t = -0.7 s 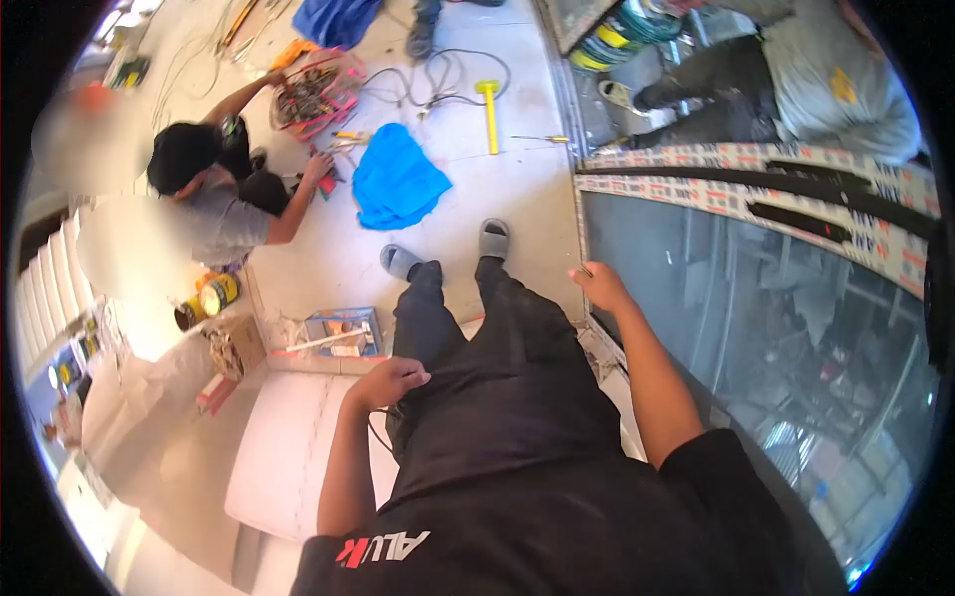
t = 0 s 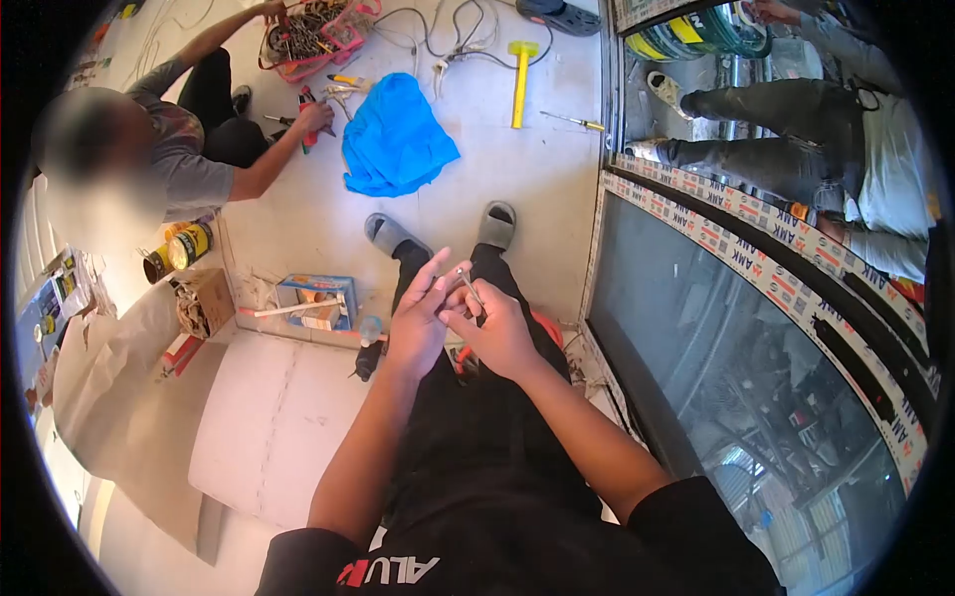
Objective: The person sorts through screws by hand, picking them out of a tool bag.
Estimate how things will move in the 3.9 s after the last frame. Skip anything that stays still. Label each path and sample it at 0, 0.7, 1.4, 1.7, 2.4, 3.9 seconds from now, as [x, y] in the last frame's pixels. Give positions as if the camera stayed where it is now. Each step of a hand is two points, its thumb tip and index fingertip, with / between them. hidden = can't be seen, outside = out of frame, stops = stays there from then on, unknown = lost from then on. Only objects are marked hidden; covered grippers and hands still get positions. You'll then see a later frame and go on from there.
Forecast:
blue plastic bag: [395, 137] [395, 137] [359, 140] [342, 171] [343, 176] [329, 194]
long metal screw: [473, 292] [486, 186] [479, 90] [479, 88] [475, 93] [447, 98]
left hand: [442, 280]/[447, 253] [428, 169]/[405, 138] [300, 151]/[305, 149] [290, 204]/[295, 204] [372, 189]/[363, 166] [347, 202]/[328, 177]
right hand: [448, 319]/[482, 313] [483, 188]/[490, 190] [467, 103]/[479, 108] [467, 100]/[478, 104] [468, 104]/[480, 106] [446, 112]/[458, 111]

